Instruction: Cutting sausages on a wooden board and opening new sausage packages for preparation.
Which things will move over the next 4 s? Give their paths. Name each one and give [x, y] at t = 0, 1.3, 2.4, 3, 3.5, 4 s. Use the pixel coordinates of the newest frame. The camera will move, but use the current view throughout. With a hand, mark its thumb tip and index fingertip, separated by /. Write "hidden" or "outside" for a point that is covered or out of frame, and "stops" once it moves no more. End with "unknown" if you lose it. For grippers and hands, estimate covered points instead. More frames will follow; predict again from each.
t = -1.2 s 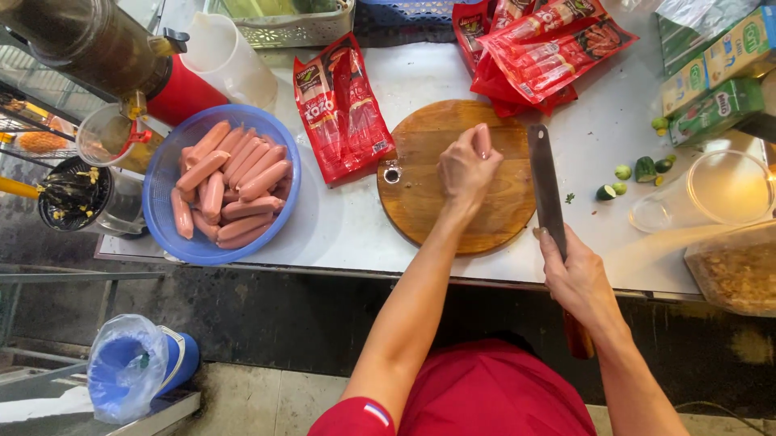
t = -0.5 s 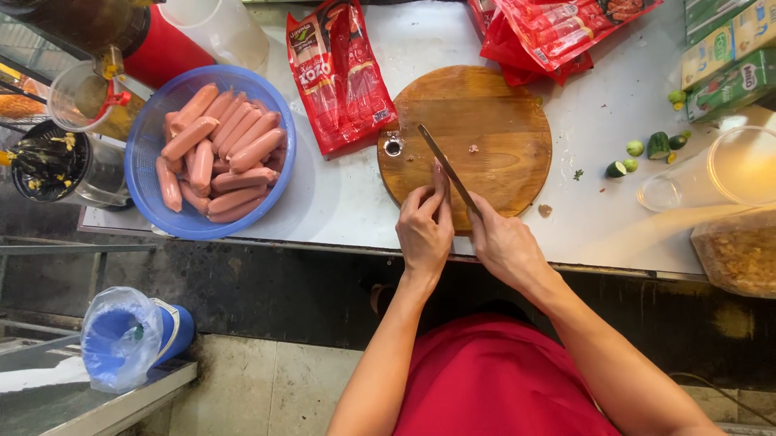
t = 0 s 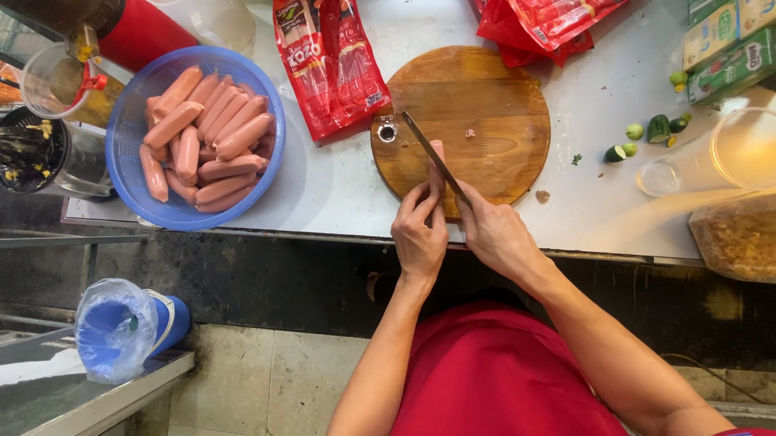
pink sausage: [436, 167] [435, 168] [439, 156] [207, 139] stops
knife with wooden handle: [446, 173] [452, 173] [507, 187] [643, 155] [634, 72] [614, 3]
stack of red sausage packages: [546, 22] [546, 22] [546, 22] [546, 22] outside outside
left hand: [438, 202]/[439, 183] [439, 188]/[436, 177] [439, 165]/[421, 155] [416, 73]/[398, 59] outside outside
right hand: [462, 206]/[455, 175] [466, 208]/[462, 178] [513, 202]/[511, 184] [581, 198]/[616, 152] [587, 185]/[621, 155] outside

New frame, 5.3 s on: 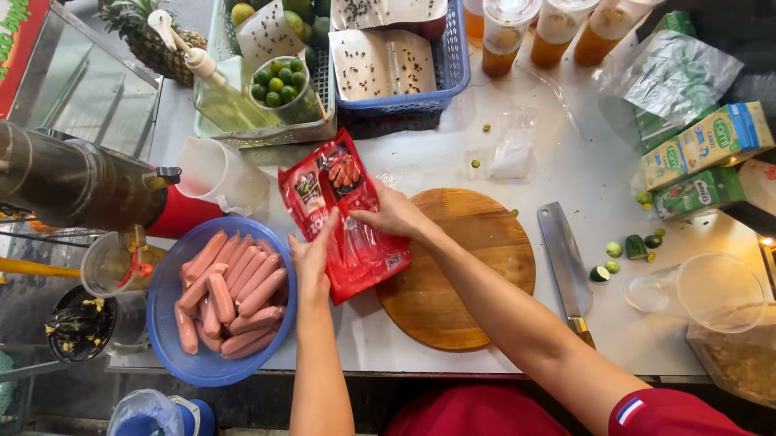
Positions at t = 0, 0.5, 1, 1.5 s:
stack of red sausage packages: [346, 220] [346, 231] [351, 241] [364, 238]
clear plastic wrapper: [512, 150] [513, 167] [545, 122] [537, 188]
left hand: [332, 217]/[292, 231] [325, 237]/[326, 226] [331, 247]/[336, 236] [345, 239]/[350, 224]
right hand: [356, 210]/[364, 177] [520, 139]/[535, 144] [543, 120]/[552, 122] [546, 189]/[549, 186]

